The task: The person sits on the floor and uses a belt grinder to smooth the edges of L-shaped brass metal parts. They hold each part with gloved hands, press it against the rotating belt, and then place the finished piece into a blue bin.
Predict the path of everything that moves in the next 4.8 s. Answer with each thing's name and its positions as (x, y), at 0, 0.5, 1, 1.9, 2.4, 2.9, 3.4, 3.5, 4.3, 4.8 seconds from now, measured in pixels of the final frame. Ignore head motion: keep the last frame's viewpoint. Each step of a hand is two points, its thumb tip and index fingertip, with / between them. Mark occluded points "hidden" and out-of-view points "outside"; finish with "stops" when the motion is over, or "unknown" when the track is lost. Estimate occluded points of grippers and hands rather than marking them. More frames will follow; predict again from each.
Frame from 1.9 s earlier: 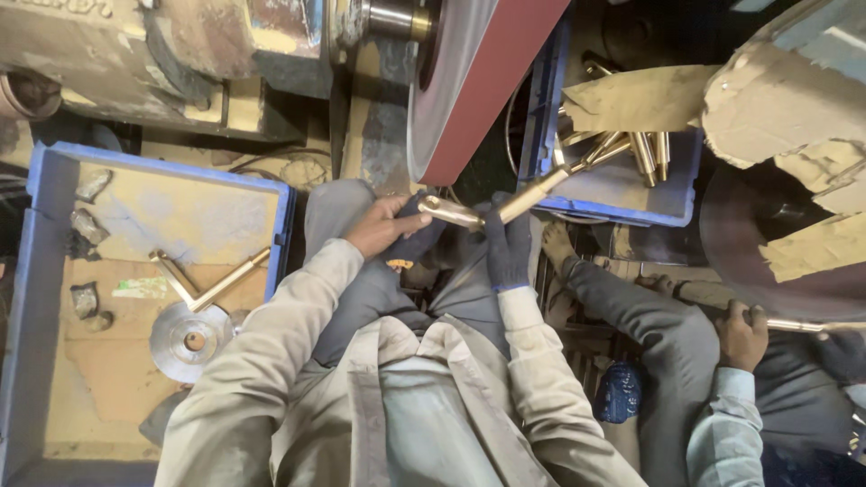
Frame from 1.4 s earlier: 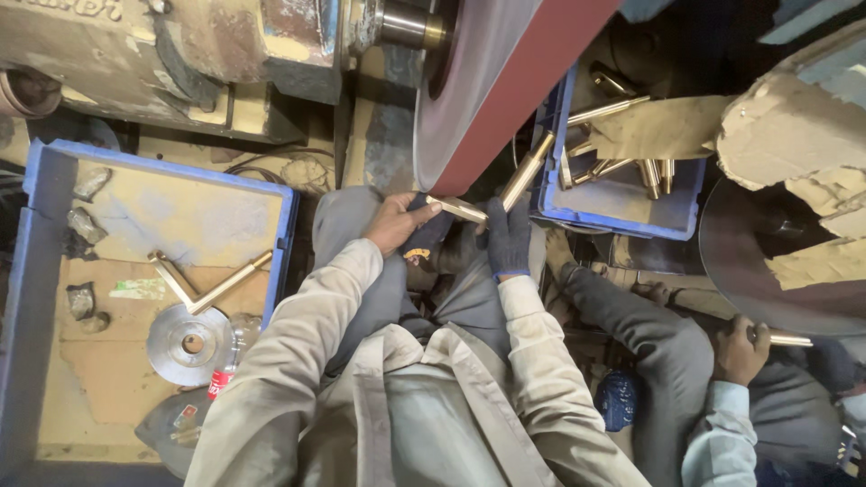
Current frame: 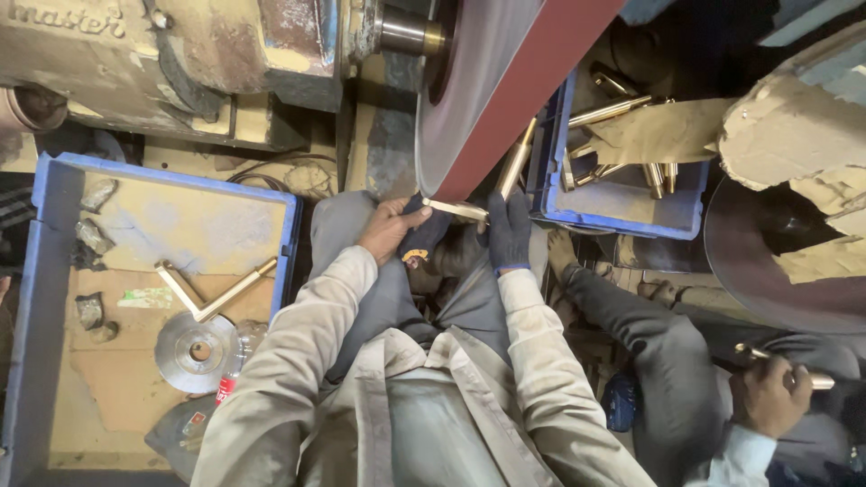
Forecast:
L-shaped brass part: (495, 202) (483, 202) (489, 204) (478, 208) (486, 206) (464, 211) (478, 208) (470, 208) (467, 209) (481, 203)
loose dark glove with orange cuff: (425, 234) (420, 229) (421, 234) (418, 232) (415, 239) (413, 233) (412, 238) (412, 233) (409, 233) (408, 240)
right hand: (495, 200)/(496, 203) (485, 194)/(484, 193) (496, 194)/(495, 193) (489, 185)/(486, 182) (495, 196)/(502, 175) (469, 201)/(466, 185) (486, 201)/(484, 191) (481, 193)/(480, 183) (475, 198)/(475, 189) (476, 195)/(485, 189)

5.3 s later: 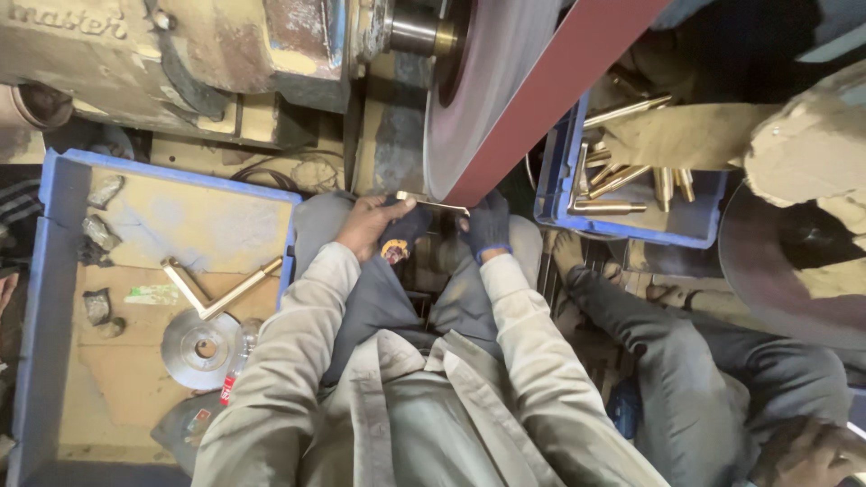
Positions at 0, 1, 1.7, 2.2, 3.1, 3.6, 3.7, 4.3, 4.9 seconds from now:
L-shaped brass part: (463, 208) (479, 289) (514, 290) (497, 237) (480, 211) (492, 226) (487, 225) (456, 215) (497, 238)
loose dark glove with orange cuff: (403, 234) (419, 296) (415, 299) (414, 262) (406, 248) (430, 247) (429, 243) (411, 231) (412, 267)
left hand: (410, 204)/(412, 209) (447, 274)/(428, 245) (430, 288)/(432, 258) (427, 237)/(433, 225) (414, 220)/(418, 207) (434, 215)/(433, 220) (432, 210)/(432, 215) (405, 198)/(409, 204) (411, 241)/(423, 220)
right hand: (467, 199)/(461, 191) (480, 304)/(481, 288) (503, 291)/(513, 259) (497, 248)/(509, 224) (482, 219)/(486, 201) (501, 218)/(495, 227) (497, 212)/(492, 221) (471, 193)/(463, 191) (489, 248)/(504, 220)

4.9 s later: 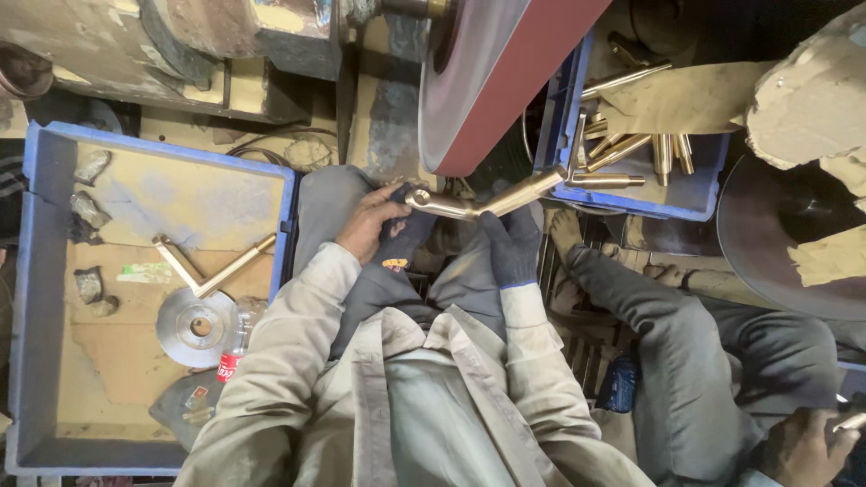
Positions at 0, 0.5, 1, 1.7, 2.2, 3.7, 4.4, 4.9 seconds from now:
L-shaped brass part: (492, 206) (488, 197) (473, 188) (472, 189) (473, 189) (461, 238) (452, 255) (448, 252)
loose dark glove with orange cuff: (406, 237) (410, 224) (417, 209) (416, 208) (413, 210) (400, 223) (411, 230) (410, 227)
left hand: (405, 210)/(417, 188) (414, 194)/(420, 189) (416, 175)/(416, 180) (416, 176)/(415, 181) (416, 179)/(414, 183) (412, 194)/(424, 184) (433, 198)/(447, 197) (426, 187)/(443, 190)
right hand: (485, 215)/(500, 187) (489, 200)/(496, 179) (487, 171)/(481, 172) (482, 172)/(483, 157) (483, 179)/(483, 164) (480, 230)/(475, 220) (477, 253)/(461, 251) (475, 252)/(460, 254)

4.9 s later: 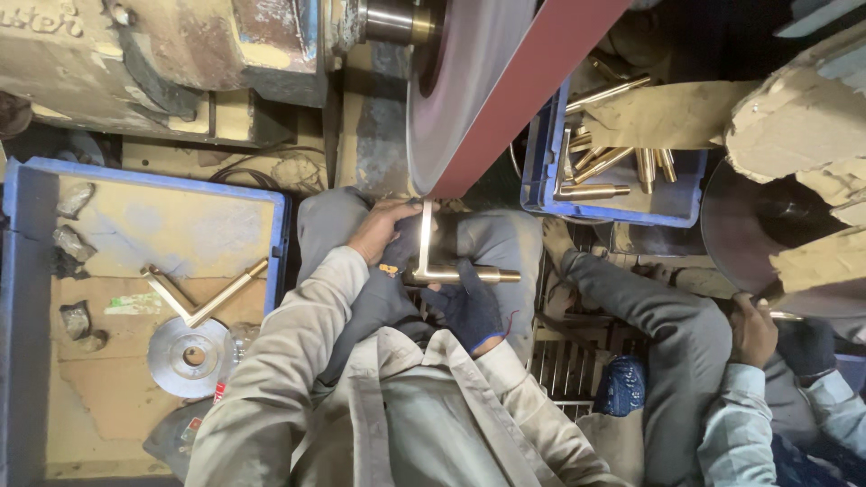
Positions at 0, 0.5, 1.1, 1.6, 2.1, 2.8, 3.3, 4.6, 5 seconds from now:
L-shaped brass part: (441, 269) (442, 256) (470, 296) (494, 305) (482, 261) (461, 207) (449, 205) (432, 202) (450, 206)
loose dark glove with orange cuff: (402, 246) (402, 238) (412, 284) (352, 265) (390, 265) (406, 227) (395, 225) (385, 226) (401, 227)
left hand: (416, 206)/(433, 208) (411, 202)/(421, 208) (427, 258)/(438, 243) (370, 275)/(353, 231) (410, 257)/(413, 236) (417, 203)/(421, 204) (403, 200)/(405, 207) (387, 198)/(393, 199) (407, 197)/(411, 202)
right hand: (467, 268)/(453, 270) (473, 249)/(459, 247) (482, 296)/(484, 276) (533, 276)/(511, 275) (502, 218)/(483, 220) (482, 186)/(470, 183) (475, 182)/(461, 184) (463, 180)/(451, 184) (461, 199)/(458, 191)

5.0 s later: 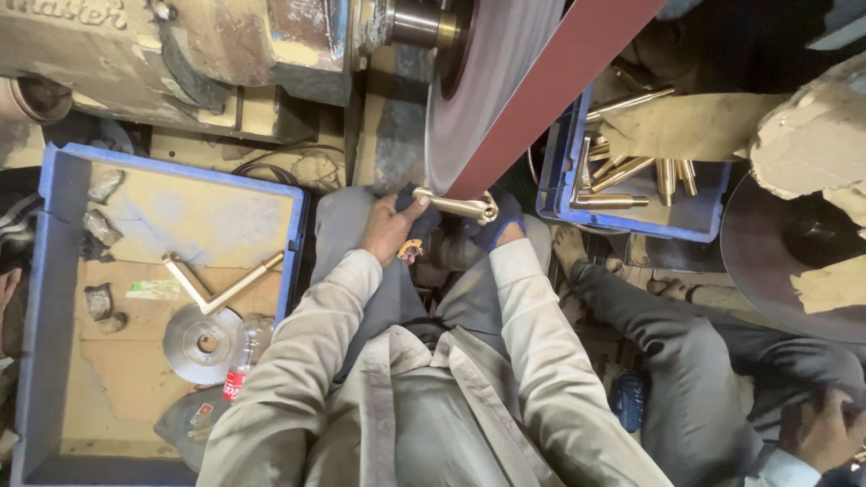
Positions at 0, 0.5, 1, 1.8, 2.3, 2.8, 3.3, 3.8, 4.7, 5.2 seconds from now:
L-shaped brass part: (467, 208) (479, 215) (455, 298) (466, 280) (465, 254) (466, 224) (464, 211) (462, 220) (463, 318) (464, 304)
loose dark glove with orange cuff: (418, 226) (427, 229) (400, 252) (421, 236) (421, 225) (423, 216) (418, 213) (418, 225) (401, 274) (406, 262)
left hand: (426, 196)/(429, 202) (438, 203)/(440, 207) (415, 234)/(423, 223) (434, 215)/(434, 214) (428, 200)/(436, 201) (421, 189)/(434, 193) (417, 184)/(431, 184) (417, 199)/(424, 202) (407, 257)/(415, 228) (408, 242)/(417, 229)
right hand: (477, 203)/(475, 195) (497, 200)/(498, 199) (506, 286)/(481, 285) (504, 279)/(485, 272) (500, 252)/(481, 243) (500, 217)/(481, 212) (495, 201)/(478, 201) (491, 211)/(476, 213) (517, 316)/(488, 300) (514, 306)/(486, 292)

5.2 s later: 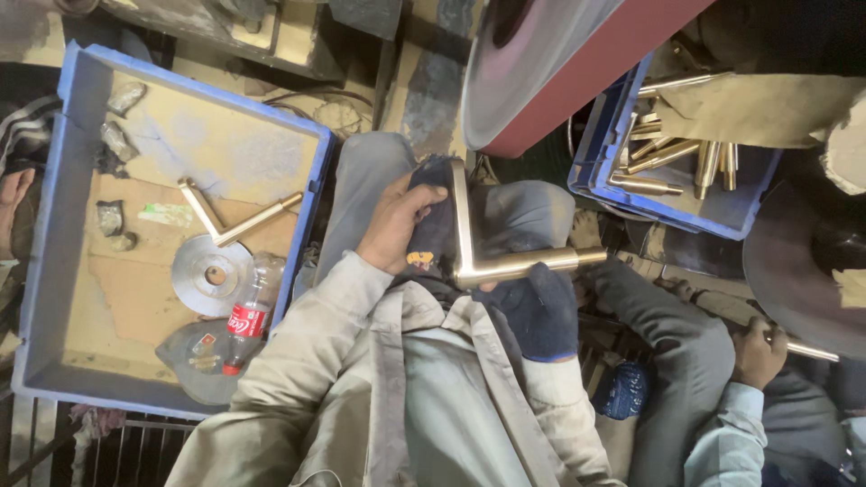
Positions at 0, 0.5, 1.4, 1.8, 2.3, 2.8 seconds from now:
L-shaped brass part: (487, 265) (498, 194) (474, 197) (426, 226) (289, 184) (292, 209)
loose dark glove with orange cuff: (432, 216) (445, 187) (420, 229) (395, 257) (346, 244) (302, 232)
left hand: (437, 195)/(447, 183) (457, 160)/(463, 170) (428, 198)/(441, 208) (388, 210)/(400, 210) (306, 175)/(320, 187) (316, 176)/(324, 186)
right hand: (541, 273)/(513, 256) (534, 193)/(515, 187) (512, 203)/(501, 203) (628, 269)/(616, 271) (859, 349)/(848, 358) (517, 243)/(512, 229)

